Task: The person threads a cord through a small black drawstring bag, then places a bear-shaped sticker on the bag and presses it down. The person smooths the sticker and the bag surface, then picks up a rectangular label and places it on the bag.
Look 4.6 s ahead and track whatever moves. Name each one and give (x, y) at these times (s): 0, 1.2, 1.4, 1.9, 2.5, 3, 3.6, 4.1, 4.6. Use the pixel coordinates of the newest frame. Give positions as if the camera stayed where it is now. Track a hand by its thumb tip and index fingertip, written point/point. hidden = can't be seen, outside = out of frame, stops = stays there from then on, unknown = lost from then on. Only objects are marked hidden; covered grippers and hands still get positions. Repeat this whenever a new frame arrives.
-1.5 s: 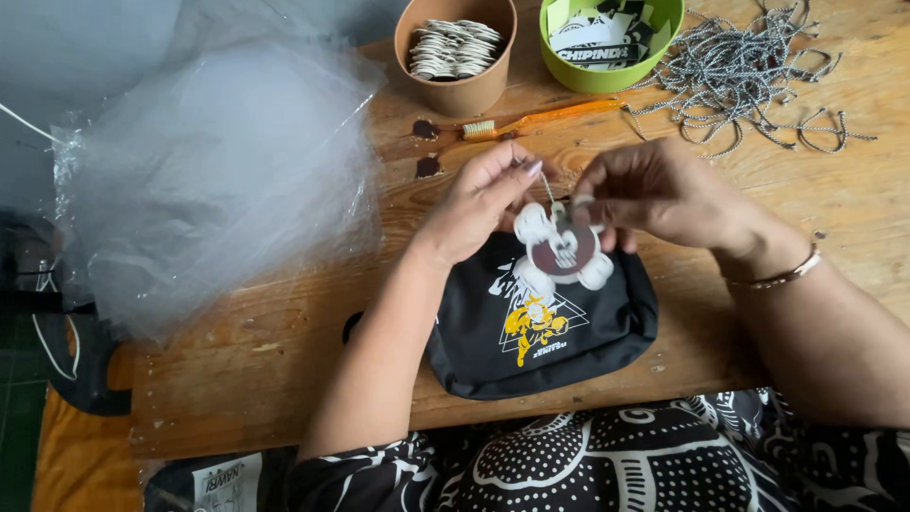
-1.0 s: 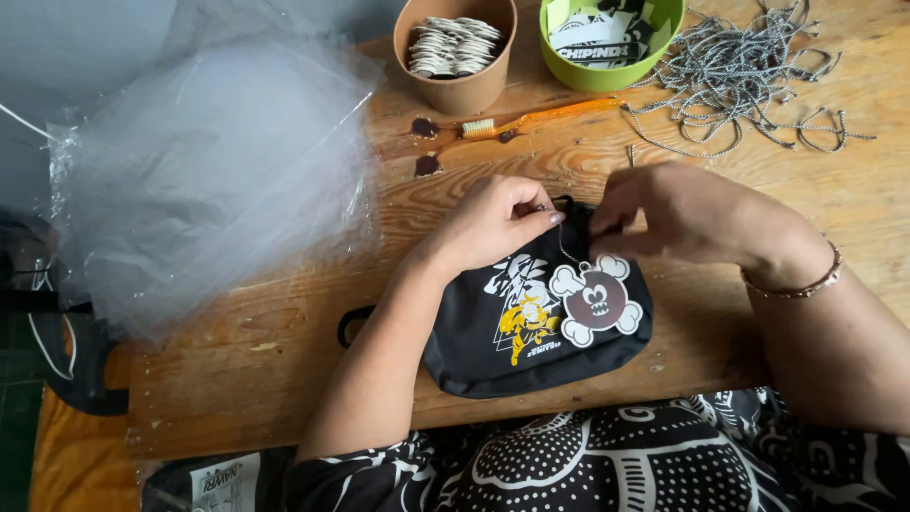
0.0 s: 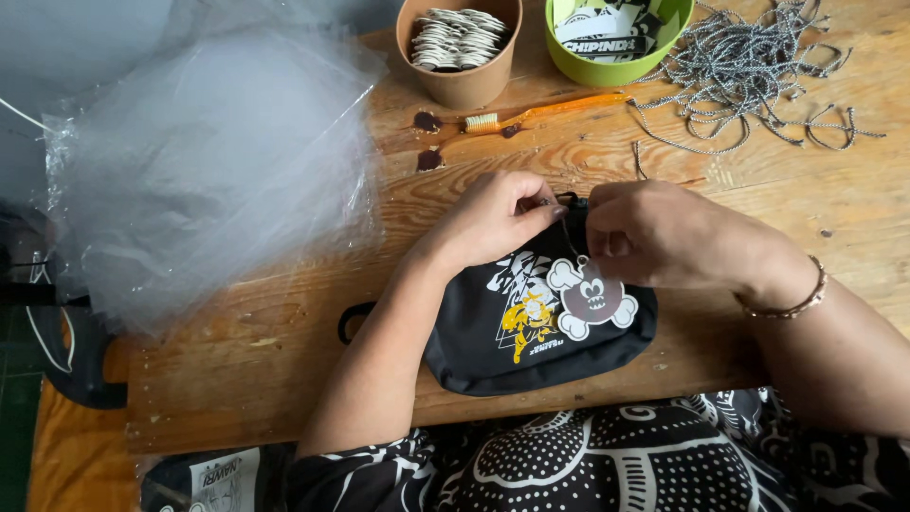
black pouch with yellow and white print: (539, 300) (537, 295) (522, 284) (521, 286) (522, 286) (523, 286) (526, 284) (531, 284) (533, 279)
brown and white skull-and-crossbones tag with cord: (591, 296) (584, 267) (564, 254) (559, 258) (559, 259) (561, 260) (564, 255) (567, 253) (569, 249)
left hand: (559, 214)/(544, 224) (542, 225)/(534, 198) (512, 209)/(511, 190) (526, 177)/(525, 172) (517, 189)/(532, 187) (535, 193)/(527, 190) (545, 180)/(540, 186) (556, 190)/(541, 181) (558, 177)/(552, 178)
right hand: (604, 265)/(606, 266) (572, 220)/(566, 216) (561, 225)/(553, 216) (557, 231)/(546, 222) (559, 231)/(549, 225) (560, 234)/(548, 227) (557, 226)/(553, 219) (563, 227)/(557, 217) (565, 224)/(559, 214)

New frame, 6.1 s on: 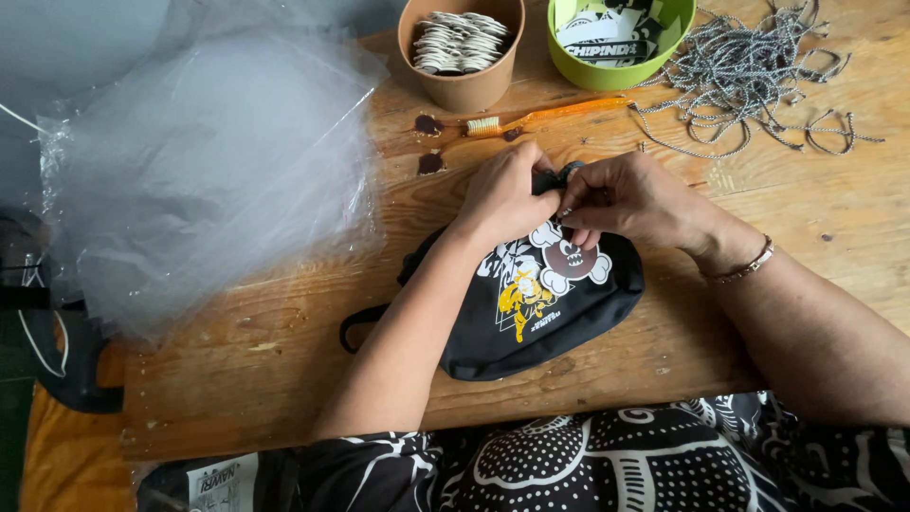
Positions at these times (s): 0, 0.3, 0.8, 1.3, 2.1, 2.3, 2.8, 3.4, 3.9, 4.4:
left hand: (560, 189)/(548, 171) (554, 180)/(555, 155) (558, 185)/(550, 176) (559, 191)/(555, 172) (549, 193)/(532, 164) (552, 193)/(534, 158) (547, 190)/(526, 153) (534, 192)/(515, 147) (543, 191)/(515, 150) (555, 187)/(515, 151)
right hand: (564, 228)/(559, 221) (565, 227)/(561, 219) (566, 227)/(559, 219) (565, 224)/(559, 208) (563, 205)/(566, 200) (560, 206)/(568, 201) (562, 202)/(564, 200) (568, 199)/(564, 189) (562, 198)/(557, 191) (562, 198)/(556, 186)

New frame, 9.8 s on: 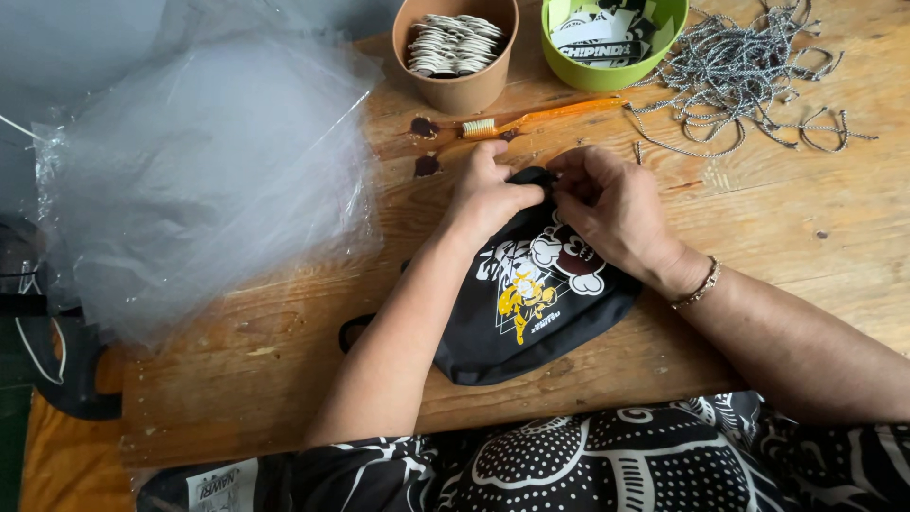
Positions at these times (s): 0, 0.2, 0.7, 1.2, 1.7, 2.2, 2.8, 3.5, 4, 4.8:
left hand: (544, 196)/(510, 150) (539, 195)/(504, 149) (540, 206)/(526, 150) (549, 190)/(547, 156) (545, 185)/(523, 149) (546, 187)/(516, 146) (542, 191)/(508, 141) (524, 174)/(507, 153) (541, 175)/(553, 165) (554, 190)/(556, 182)
right hand: (561, 200)/(554, 171) (562, 197)/(552, 176) (563, 195)/(553, 179) (567, 191)/(556, 181) (565, 187)/(557, 176) (561, 188)/(556, 179) (566, 187)/(560, 178) (561, 197)/(558, 191) (561, 183)/(566, 178) (566, 192)/(563, 180)

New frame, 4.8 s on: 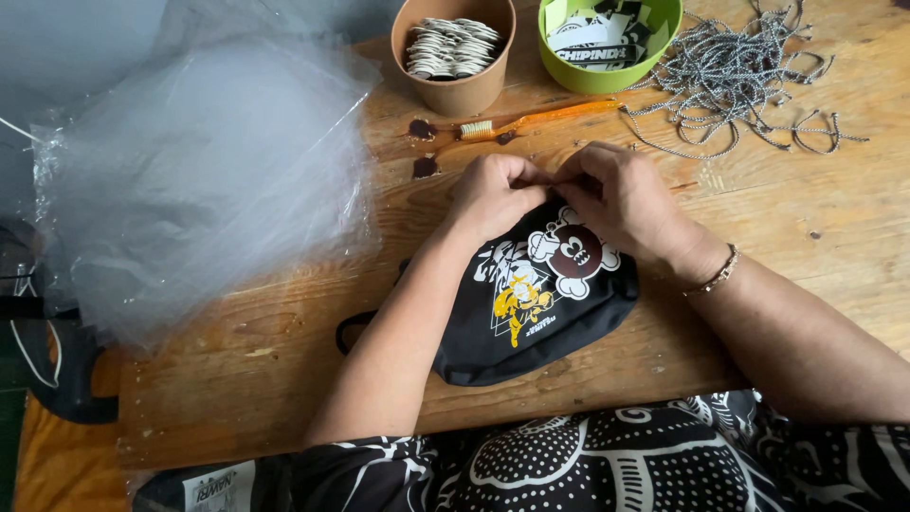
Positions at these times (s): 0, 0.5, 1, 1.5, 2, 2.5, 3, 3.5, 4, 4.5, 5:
left hand: (552, 191)/(553, 183) (551, 191)/(553, 184) (553, 182)/(553, 183) (549, 186)/(550, 186) (549, 191)/(551, 186) (536, 183)/(538, 188) (551, 194)/(552, 185) (561, 207)/(558, 190) (563, 200)/(550, 203) (558, 195)/(552, 200) (560, 199)/(563, 188)
right hand: (563, 193)/(560, 181) (563, 196)/(560, 180) (565, 197)/(559, 185) (564, 196)/(558, 185) (565, 199)/(564, 187) (558, 200)/(563, 190) (556, 201)/(561, 197) (562, 194)/(566, 187) (567, 197)/(568, 195) stops

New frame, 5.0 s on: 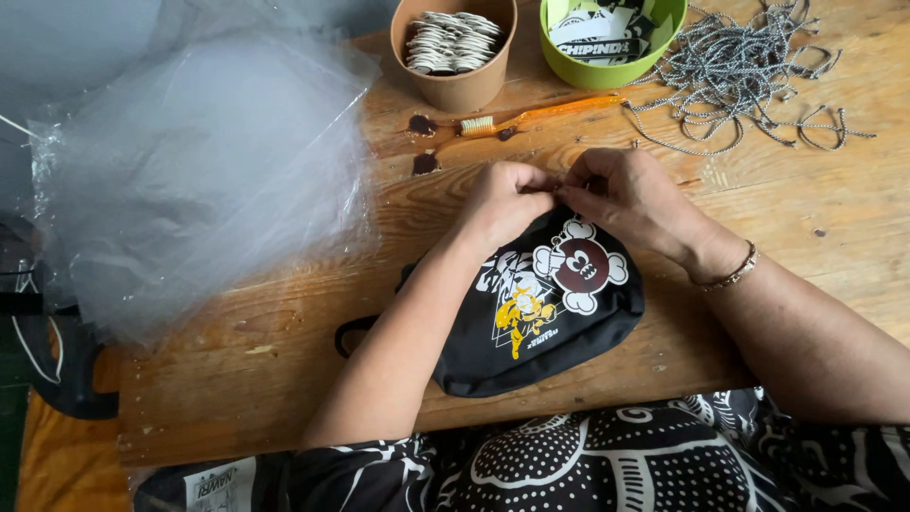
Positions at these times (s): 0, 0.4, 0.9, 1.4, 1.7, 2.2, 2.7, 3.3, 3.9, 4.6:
left hand: (561, 197)/(564, 185) (567, 204)/(565, 181) (562, 208)/(562, 185) (560, 207)/(560, 187) (559, 205)/(562, 186) (567, 203)/(555, 158) (560, 212)/(561, 174) (564, 209)/(567, 197) (560, 208)/(564, 194) (557, 212)/(558, 182)
right hand: (569, 201)/(567, 196) (570, 200)/(565, 193) (570, 205)/(569, 197) (573, 213)/(568, 207) (571, 213)/(571, 204) (557, 218)/(555, 202) (562, 202)/(558, 193) (573, 200)/(572, 200) (575, 210)/(575, 203) (571, 213)/(571, 206)

